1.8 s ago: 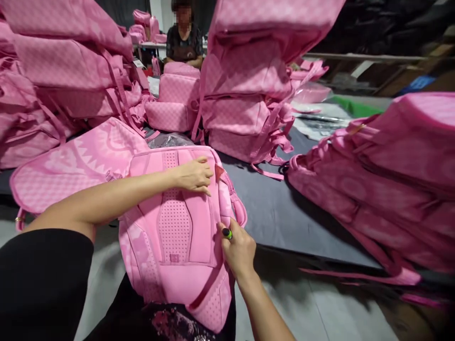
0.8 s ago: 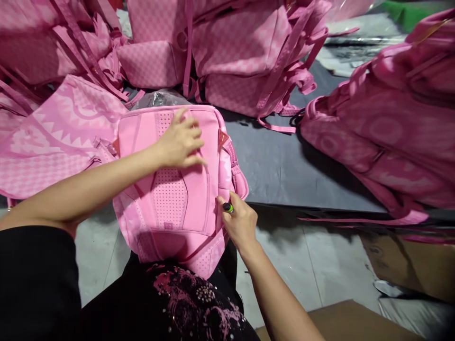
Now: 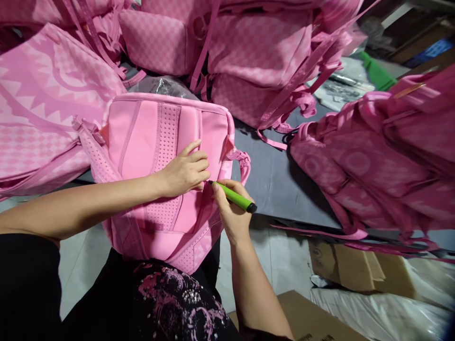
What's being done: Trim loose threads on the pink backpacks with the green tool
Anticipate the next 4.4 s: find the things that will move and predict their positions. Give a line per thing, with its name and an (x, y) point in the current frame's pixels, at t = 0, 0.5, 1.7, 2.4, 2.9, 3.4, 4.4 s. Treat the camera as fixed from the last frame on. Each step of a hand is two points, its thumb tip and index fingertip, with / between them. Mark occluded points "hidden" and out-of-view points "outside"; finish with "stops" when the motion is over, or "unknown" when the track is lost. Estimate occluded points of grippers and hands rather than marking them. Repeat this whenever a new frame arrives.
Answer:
pink shark-print backpack: (169, 178) (170, 177) (169, 175) (166, 178) (165, 177) (167, 184) (202, 233)
green pen-shaped tool: (235, 197) (237, 194) (236, 190) (250, 200) (231, 185) (252, 211) (220, 208)
left hand: (208, 183)/(201, 176) (208, 182)/(200, 176) (203, 175)/(200, 176) (205, 178)/(197, 174) (204, 178)/(197, 176) (200, 172)/(196, 164) (195, 164)/(213, 131)
right hand: (216, 183)/(217, 184) (217, 182)/(216, 184) (217, 182)/(216, 183) (231, 186)/(226, 188) (216, 175)/(215, 179) (227, 196)/(235, 179) (201, 202)/(196, 191)

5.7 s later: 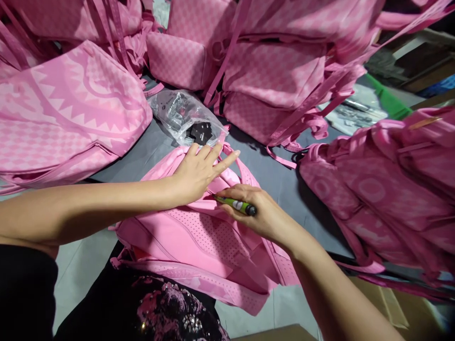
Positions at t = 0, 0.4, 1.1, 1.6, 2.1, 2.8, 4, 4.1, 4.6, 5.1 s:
pink shark-print backpack: (205, 227) (200, 221) (205, 218) (207, 219) (205, 221) (202, 223) (193, 238) (223, 231) (215, 224) (215, 215)
green pen-shaped tool: (236, 205) (233, 202) (233, 202) (224, 198) (220, 198) (219, 200) (196, 208) (213, 204) (201, 205) (198, 196)
left hand: (209, 181)/(236, 151) (206, 177)/(235, 149) (201, 173)/(227, 145) (202, 171)/(226, 145) (200, 171)/(224, 146) (184, 190)/(216, 147) (181, 177)/(206, 151) (176, 188)/(199, 156) (166, 178)/(189, 147) (167, 175)/(189, 146)
right hand: (222, 203)/(213, 198) (216, 200)/(210, 197) (220, 199)/(214, 194) (207, 194)/(207, 188) (206, 190)/(205, 188) (210, 193)/(204, 193) (189, 206)/(189, 203) (198, 206)/(194, 200) (192, 202)/(184, 193) (189, 193)/(184, 187)

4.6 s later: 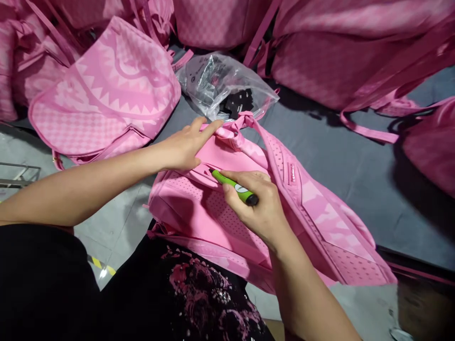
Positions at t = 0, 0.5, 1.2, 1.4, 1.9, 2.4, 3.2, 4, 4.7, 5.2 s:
pink shark-print backpack: (252, 210) (252, 201) (262, 206) (264, 210) (267, 207) (267, 207) (265, 205) (253, 207) (240, 206) (214, 183)
green pen-shaped tool: (235, 188) (232, 178) (215, 171) (218, 172) (205, 168) (209, 169) (209, 168) (210, 166) (238, 148) (240, 106)
left hand: (195, 159)/(222, 121) (197, 156)/(221, 121) (196, 153)/(219, 119) (195, 153)/(214, 112) (190, 154)/(199, 109) (190, 153)/(199, 113) (191, 153)/(200, 115) (188, 153)/(199, 119) stops
right hand: (225, 184)/(215, 174) (221, 174)/(216, 168) (207, 170)/(199, 164) (208, 168)/(201, 160) (201, 169)/(191, 161) (203, 169)/(191, 161) (204, 172)/(191, 162) (204, 173)/(191, 161) (229, 140)/(218, 142) (233, 112)/(244, 110)

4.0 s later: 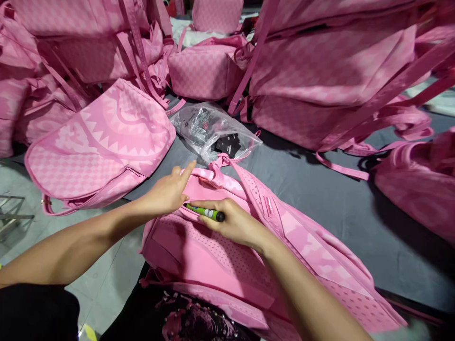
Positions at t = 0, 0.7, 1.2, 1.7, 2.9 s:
pink shark-print backpack: (252, 258) (238, 256) (210, 228) (210, 238) (214, 262)
green pen-shaped tool: (205, 212) (232, 202) (229, 147) (234, 148) (204, 213)
left hand: (183, 194)/(193, 162) (184, 195)/(194, 164) (183, 195)/(194, 164) (183, 195)/(194, 164) (179, 215)/(174, 188)
right hand: (200, 219)/(187, 205) (223, 194)/(212, 194) (223, 152)/(233, 150) (232, 150)/(234, 148) (203, 211)/(204, 213)

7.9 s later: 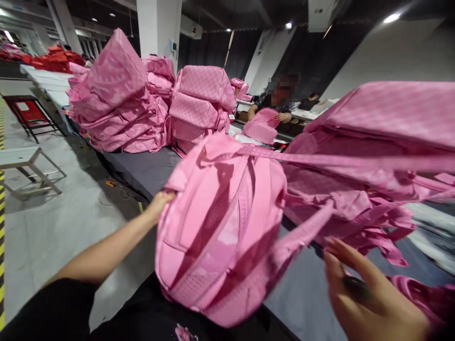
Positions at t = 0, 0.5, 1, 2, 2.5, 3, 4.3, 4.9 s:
pink shark-print backpack: (222, 227) (235, 263) (230, 249) (231, 247) (233, 247) (234, 239) (229, 231) (227, 234)
green pen-shaped tool: (355, 289) (269, 275) (289, 271) (277, 272) (279, 277) (264, 249) (277, 208) (306, 276)
left hand: (182, 188)/(180, 193) (224, 307)/(231, 279) (267, 252)/(266, 244) (268, 217)/(256, 203) (264, 244)/(259, 236) (260, 236)/(257, 238) (252, 207)/(255, 194) (262, 250)/(259, 243)
right hand: (324, 255)/(327, 235) (268, 268)/(276, 275) (274, 262)/(280, 266) (271, 268)/(280, 265) (271, 269)/(281, 266) (268, 242)/(261, 240) (270, 195)/(268, 197) (289, 257)/(289, 262)

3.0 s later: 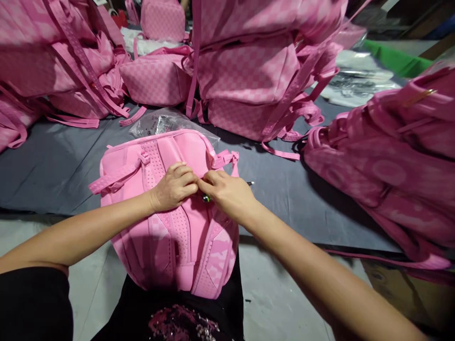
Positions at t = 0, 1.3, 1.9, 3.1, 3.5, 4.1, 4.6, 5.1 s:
pink shark-print backpack: (171, 213) (159, 209) (165, 208) (161, 202) (162, 204) (156, 224) outside (216, 304)
green pen-shaped tool: (206, 198) (195, 145) (248, 208) (235, 198) (235, 196) (230, 205) outside (230, 251)
left hand: (196, 189)/(196, 191) (175, 158)/(171, 138) (205, 200)/(200, 193) (206, 199)/(199, 192) (206, 198)/(200, 193) (197, 197)/(191, 191) (215, 271)/(215, 259) (190, 199)/(197, 173)
right hand: (207, 189)/(201, 188) (177, 131)/(181, 133) (228, 198)/(231, 200) (217, 192)/(220, 194) (217, 191)/(218, 194) (217, 202)/(215, 199) (275, 338)/(241, 314) (213, 233)/(208, 227)

